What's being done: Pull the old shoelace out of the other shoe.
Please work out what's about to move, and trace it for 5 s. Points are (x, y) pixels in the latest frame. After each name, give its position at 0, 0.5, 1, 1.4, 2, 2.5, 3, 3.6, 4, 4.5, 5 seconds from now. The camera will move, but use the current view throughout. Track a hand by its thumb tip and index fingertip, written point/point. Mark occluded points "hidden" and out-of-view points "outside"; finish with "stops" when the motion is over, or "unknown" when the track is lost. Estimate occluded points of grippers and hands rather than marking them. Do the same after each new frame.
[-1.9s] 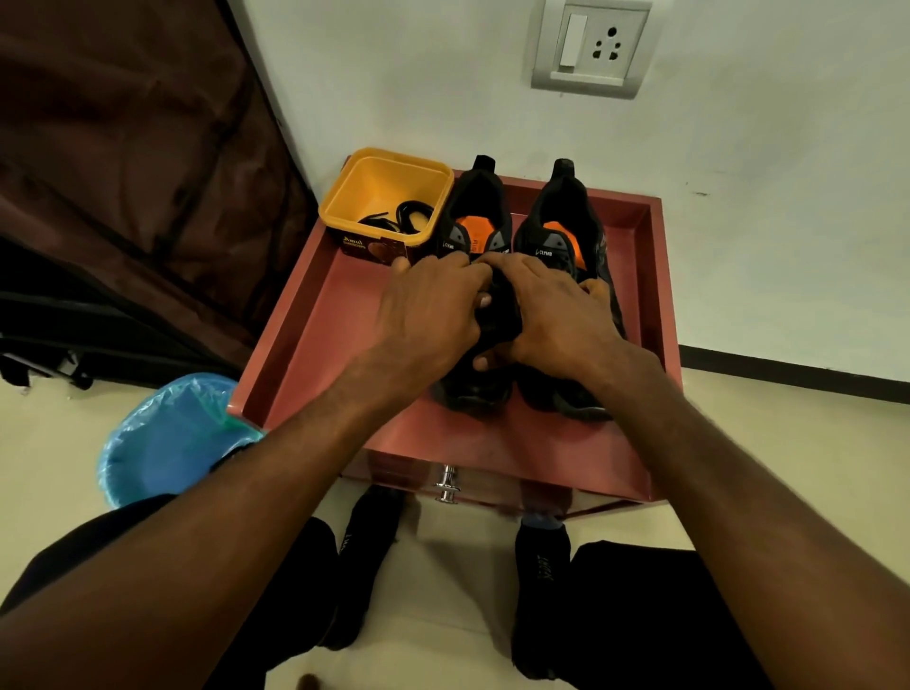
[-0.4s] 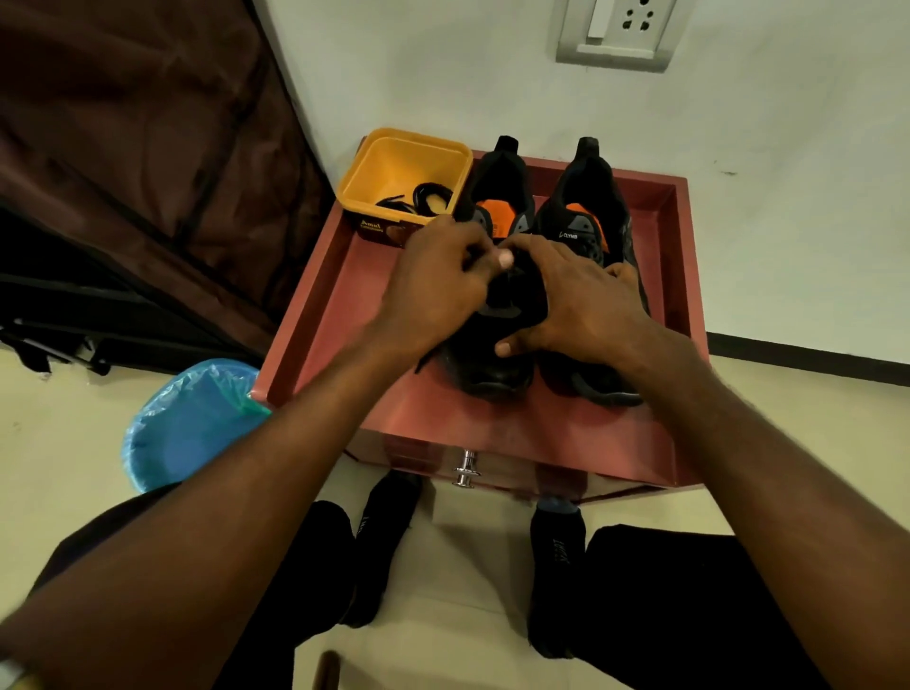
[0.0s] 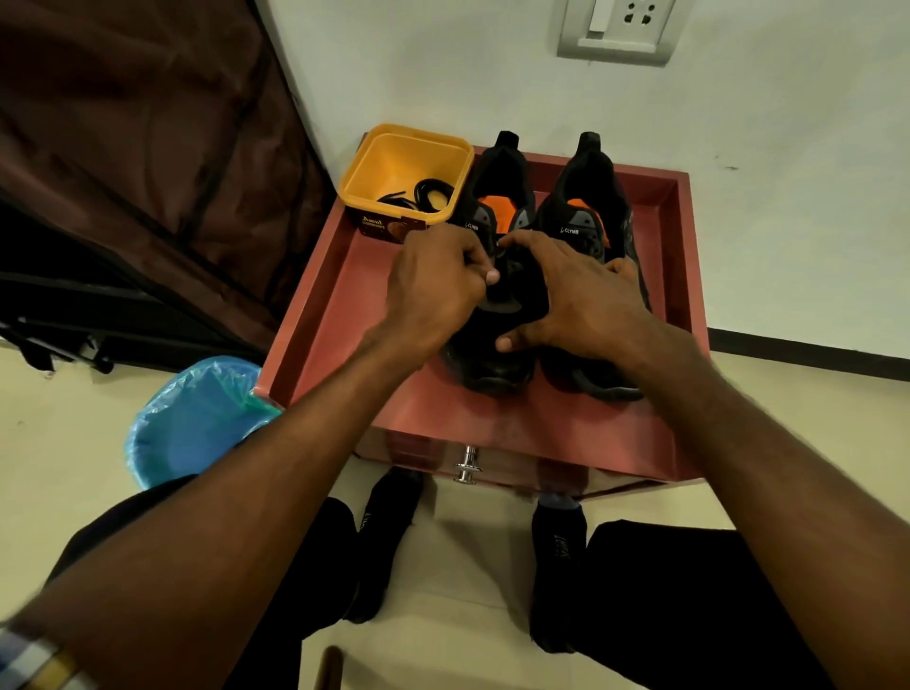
old black shoelace: (498, 273) (504, 281) (493, 266) (469, 262) (413, 362) (397, 391) (402, 394) stops
left hand: (488, 272)/(490, 273) (498, 281)/(500, 267) (473, 261)/(483, 271) (442, 236)/(471, 236) (445, 270)/(435, 263) (486, 340)/(494, 232) (488, 335)/(488, 230) stops
right hand: (492, 344)/(507, 232) (492, 341)/(509, 229) (492, 342)/(509, 231) (494, 343)/(511, 231) (493, 287)/(500, 251) (509, 278)/(501, 276) (491, 274)/(498, 263) (533, 224)/(517, 248) (487, 277)/(498, 254) (549, 214)/(552, 208) (492, 282)/(497, 263)

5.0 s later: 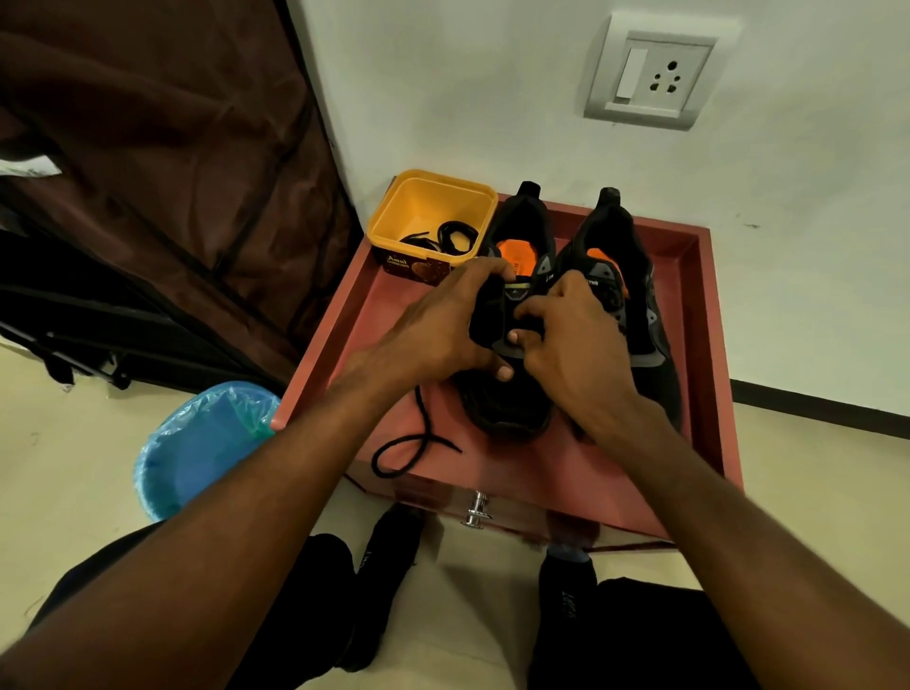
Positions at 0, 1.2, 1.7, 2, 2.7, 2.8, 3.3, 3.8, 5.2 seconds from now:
old black shoelace: (419, 437) (420, 440) (420, 438) (421, 438) (420, 438) (420, 438) (420, 440) (417, 438) (568, 319)
left hand: (507, 373)/(510, 275) (513, 377)/(510, 273) (512, 375)/(512, 271) (512, 376)/(513, 274) (513, 377)/(509, 274) (513, 375)/(509, 272) (531, 359)/(524, 288) (548, 389)/(536, 266) (546, 388)/(536, 270)
right hand: (514, 328)/(520, 308) (548, 293)/(533, 293) (516, 322)/(540, 273) (516, 323)/(519, 319) (610, 276)/(606, 287) (583, 253)/(581, 275) (594, 286)/(621, 322) (552, 343)/(557, 354) (562, 318)/(562, 303)

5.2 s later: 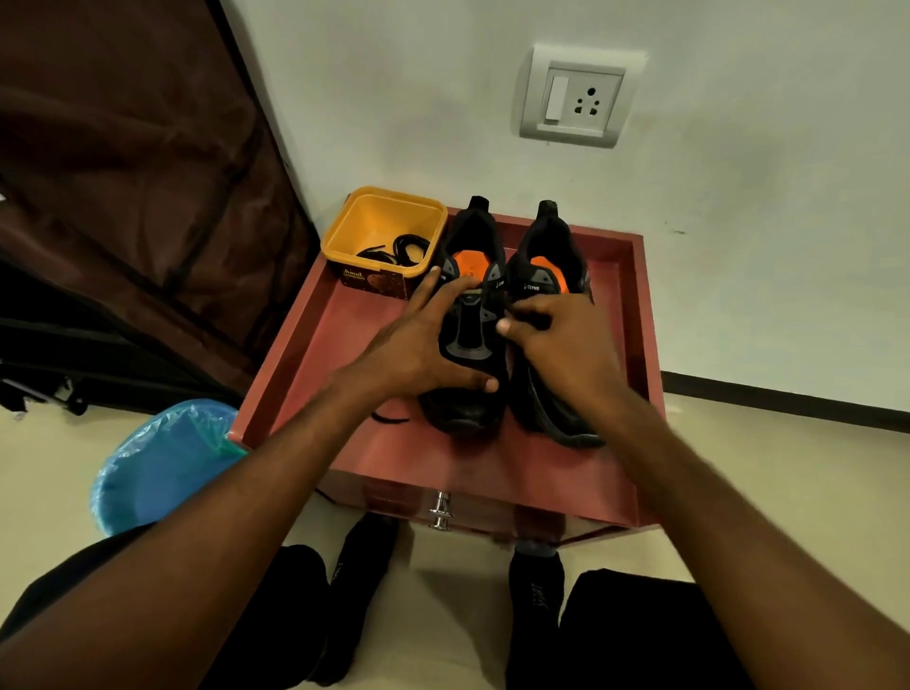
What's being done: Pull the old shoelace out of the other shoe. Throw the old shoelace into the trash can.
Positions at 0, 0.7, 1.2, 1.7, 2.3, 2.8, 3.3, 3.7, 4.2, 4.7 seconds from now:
old black shoelace: (509, 322) (578, 274) (565, 301) (527, 306) (491, 264) (462, 252) (380, 252) (374, 251) (329, 256) (166, 333)
left hand: (491, 387)/(479, 277) (493, 387)/(479, 278) (489, 388)/(476, 281) (530, 359)/(510, 243) (438, 226)/(448, 229) (451, 249)/(481, 260) (352, 195)/(381, 177) (337, 204)/(357, 239) (264, 220)/(268, 205) (73, 359)/(82, 353)
right hand: (502, 321)/(503, 307) (542, 280)/(533, 286) (552, 284)/(542, 270) (517, 304)/(505, 305) (520, 270)/(513, 280) (473, 252)/(459, 242) (384, 310)/(386, 301) (383, 286)/(379, 323) (283, 315)/(308, 269) (117, 358)/(107, 356)

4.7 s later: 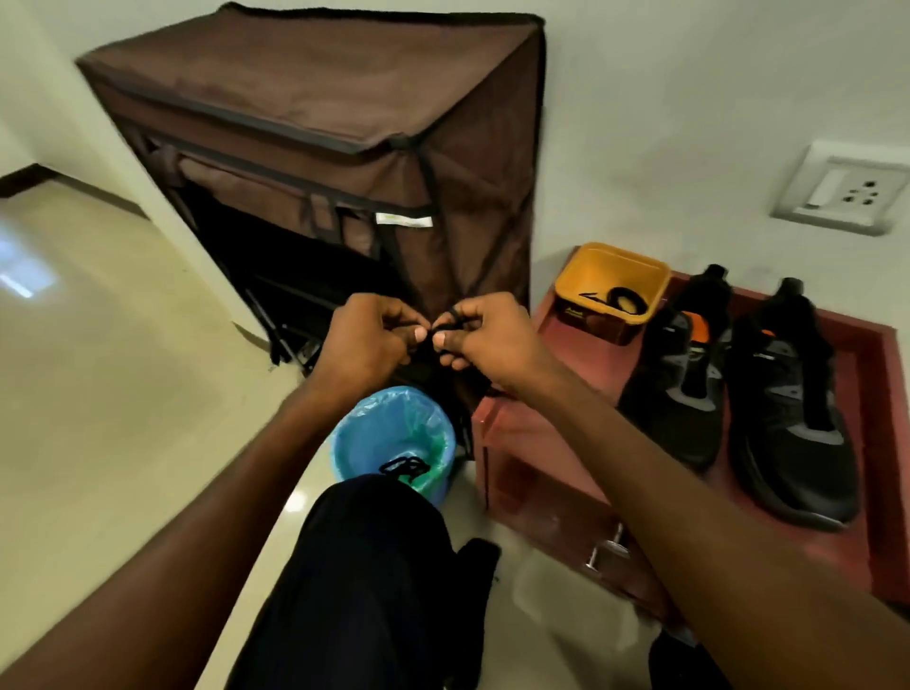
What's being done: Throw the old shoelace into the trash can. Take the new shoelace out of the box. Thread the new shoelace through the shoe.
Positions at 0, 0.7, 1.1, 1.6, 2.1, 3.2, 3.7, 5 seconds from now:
old black shoelace: (437, 330) (391, 431) (405, 465) stops
new black shoelace: (626, 300) (626, 300) (626, 300) (626, 300) (626, 300) (687, 232) outside (860, 366)
left hand: (418, 333)/(428, 330) (359, 418)/(369, 415) (351, 384)/(363, 388) (539, 312)/(542, 312) (631, 330)/(632, 283) (655, 287)/(621, 231) outside (845, 335)/(824, 369)
right hand: (441, 339)/(440, 336) (385, 408)/(379, 413) (401, 389)/(393, 395) (596, 326)/(577, 310) (701, 317)/(703, 302) (707, 229)/(704, 240) outside (901, 381)/(902, 368)

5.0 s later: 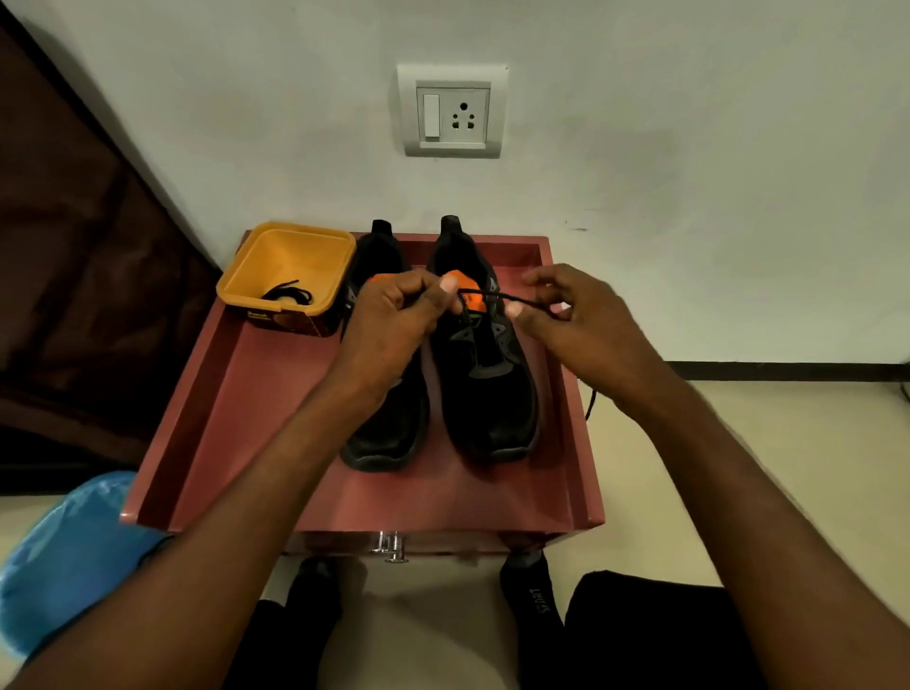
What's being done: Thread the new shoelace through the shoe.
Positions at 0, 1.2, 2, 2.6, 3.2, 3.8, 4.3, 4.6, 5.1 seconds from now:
new black shoelace: (491, 296) (492, 340) (494, 347) (492, 355) (482, 355) (471, 343) (414, 281) (470, 293) (477, 333)
left hand: (451, 277)/(451, 315) (486, 373)/(462, 334) (485, 365)/(468, 339) (487, 363)/(469, 339) (465, 353)/(467, 342) (465, 343)/(458, 341) (373, 258)/(378, 264) (443, 295)/(442, 291) (423, 366)/(458, 318)
right hand: (510, 305)/(514, 289) (494, 338)/(494, 338) (497, 340)/(491, 334) (496, 344)/(496, 344) (499, 353)/(479, 345) (477, 345)/(457, 320) (483, 348)/(457, 323) (474, 299)/(454, 305) (486, 333)/(471, 326)

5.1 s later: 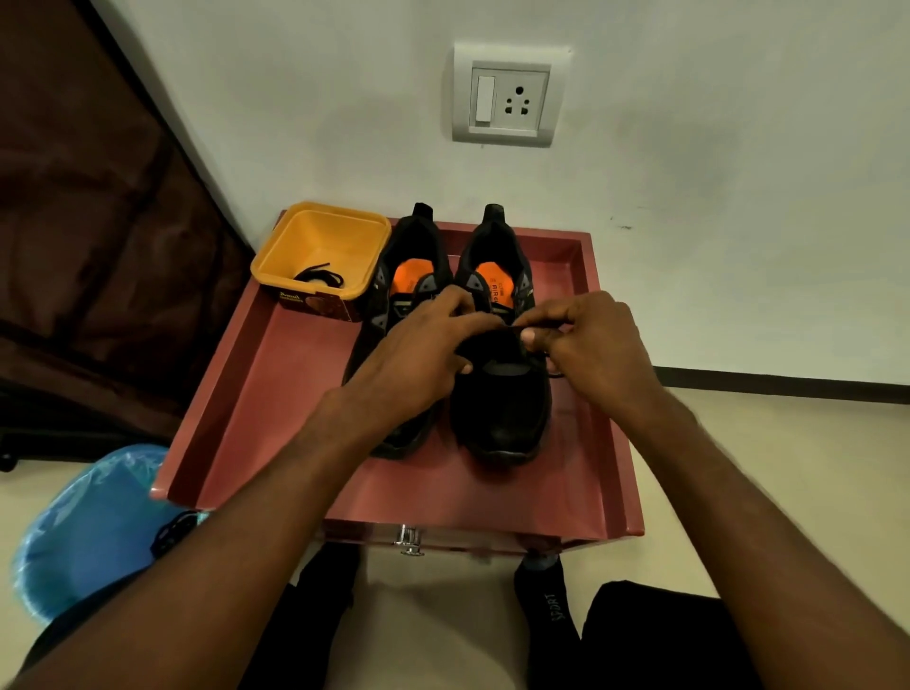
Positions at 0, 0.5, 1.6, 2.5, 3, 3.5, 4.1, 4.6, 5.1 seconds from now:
new black shoelace: (518, 329) (501, 339) (483, 360) (483, 342) (483, 357) (468, 328) (441, 341) (480, 310) (494, 357)
left hand: (459, 360)/(498, 313) (450, 364)/(493, 323) (463, 361)/(459, 339) (480, 326)/(482, 331) (478, 353)/(468, 354) (474, 309)/(454, 322) (470, 279)/(451, 289) (461, 271)/(459, 289) (459, 235)/(440, 279)
right hand: (528, 329)/(514, 321) (504, 337)/(498, 323) (493, 345)/(489, 340) (505, 372)/(503, 330) (499, 367)/(526, 338) (498, 365)/(531, 338) (496, 365)/(536, 348) (496, 367)/(534, 343) (522, 325)/(528, 359)

